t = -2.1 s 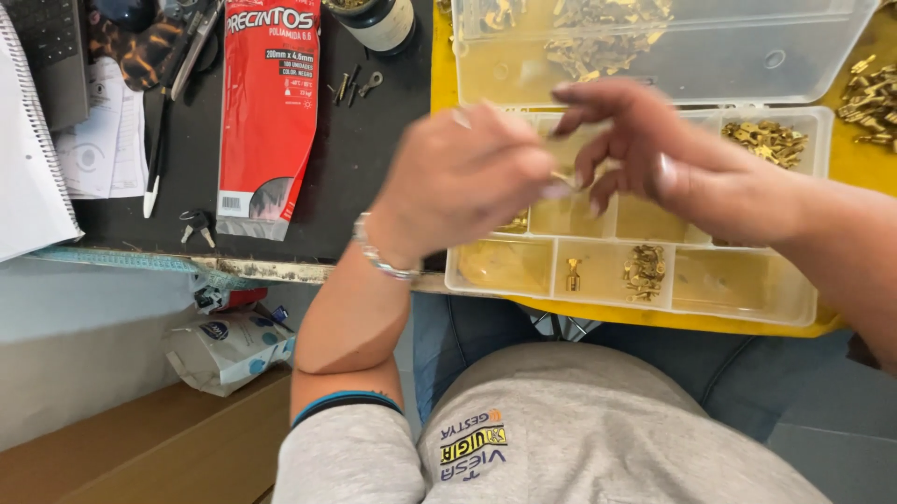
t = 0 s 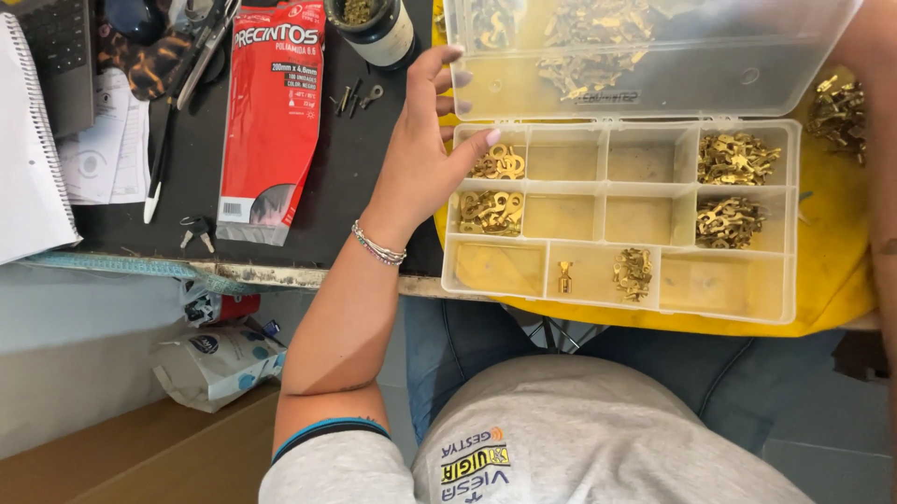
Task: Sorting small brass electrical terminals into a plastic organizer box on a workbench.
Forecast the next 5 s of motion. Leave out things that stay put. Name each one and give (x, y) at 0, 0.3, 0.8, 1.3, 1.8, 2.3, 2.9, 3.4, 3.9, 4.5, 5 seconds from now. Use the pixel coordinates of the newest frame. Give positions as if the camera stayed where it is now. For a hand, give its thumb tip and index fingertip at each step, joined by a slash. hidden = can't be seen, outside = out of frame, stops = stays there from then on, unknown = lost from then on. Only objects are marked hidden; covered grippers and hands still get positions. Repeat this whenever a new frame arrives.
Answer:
clear plastic organizer box: (624, 189) (621, 188) (629, 182) (629, 178) (623, 180) (637, 189) (672, 197) (666, 193) (662, 187) (664, 186) (669, 182)
left hand: (497, 131)/(458, 54) (494, 133)/(461, 63) (495, 126)/(470, 65) (497, 124)/(468, 65) (500, 118)/(467, 68) (484, 105)/(477, 82) (512, 138)/(511, 80) (507, 139)/(527, 98) (505, 134)/(527, 104) (507, 126)/(532, 114) (509, 120)/(533, 111)

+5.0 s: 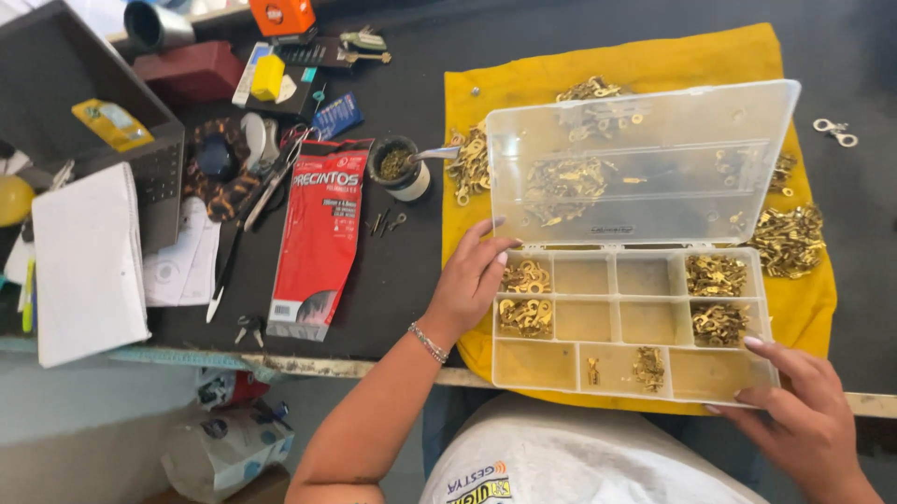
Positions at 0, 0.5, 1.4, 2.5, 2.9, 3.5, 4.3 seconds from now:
small flat brass terminal: (750, 319) (750, 319) (750, 319) (750, 319) (750, 319) (771, 317) hidden
left hand: (502, 257)/(520, 246) (504, 265)/(510, 237) (502, 269)/(509, 238) (496, 303)/(509, 272) (478, 307)/(477, 297) (481, 303)/(486, 300) (491, 307)/(502, 294)
right hand: (718, 409)/(744, 402) (710, 408)/(740, 401) (710, 409)/(739, 406) (791, 384)/(782, 351) (750, 335)/(762, 299) (773, 328)/(787, 319) (733, 95)/(735, 88)

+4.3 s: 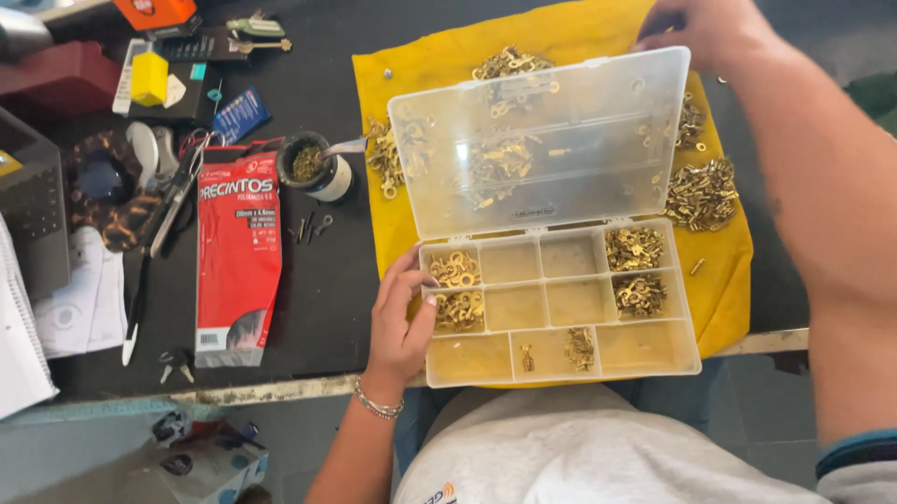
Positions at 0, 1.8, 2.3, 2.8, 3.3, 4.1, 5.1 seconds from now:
right hand: (643, 49)/(645, 42) (730, 84)/(737, 66) (759, 63)/(763, 70) (706, 219)/(700, 221) (543, 352)/(525, 357) (551, 350)/(529, 349) (639, 330)/(628, 315)

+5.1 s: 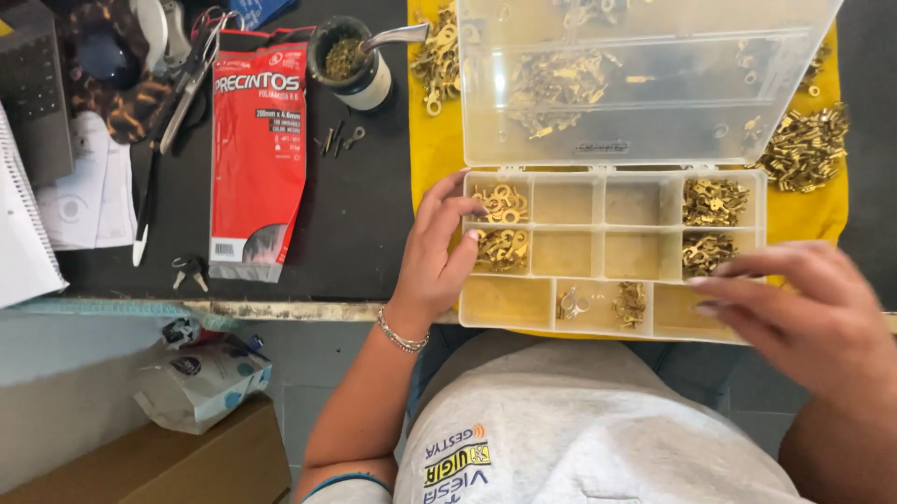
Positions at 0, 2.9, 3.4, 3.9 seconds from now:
right hand: (707, 304)/(698, 286) (771, 261)/(753, 250) stops

